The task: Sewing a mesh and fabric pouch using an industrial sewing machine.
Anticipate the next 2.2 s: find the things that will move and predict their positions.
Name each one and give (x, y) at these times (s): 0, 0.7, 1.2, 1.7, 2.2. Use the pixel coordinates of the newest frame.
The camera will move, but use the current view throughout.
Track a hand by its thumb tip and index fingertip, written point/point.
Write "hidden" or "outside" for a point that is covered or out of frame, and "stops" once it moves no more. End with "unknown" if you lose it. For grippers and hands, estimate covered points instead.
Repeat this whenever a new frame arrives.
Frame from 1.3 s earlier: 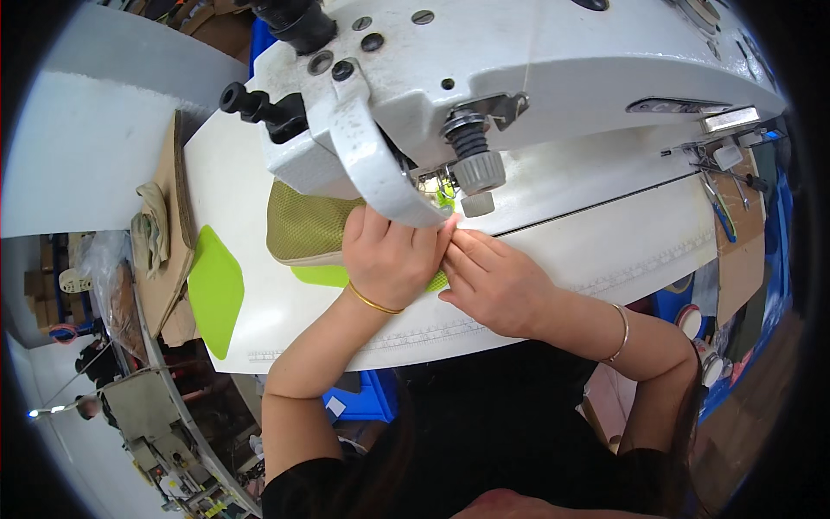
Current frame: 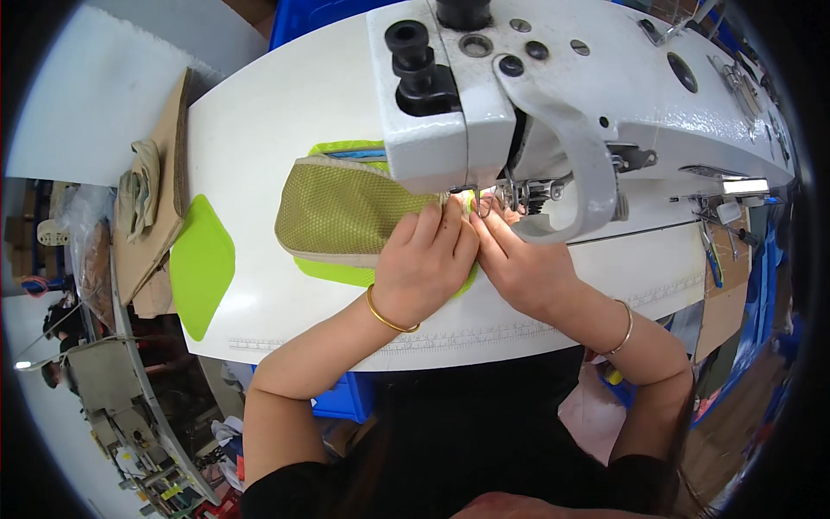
olive mesh and lime-green fabric pouch: (368, 214) (358, 234) (351, 219) (370, 204) (369, 210)
left hand: (458, 239)/(458, 220) (431, 228)/(435, 219) (425, 214)/(427, 202) (454, 238)/(460, 212) (448, 240)/(453, 209)
right hand: (484, 253)/(480, 223) (454, 251)/(462, 215) (465, 241)/(459, 221) (479, 242)/(478, 208) (468, 252)/(480, 218)

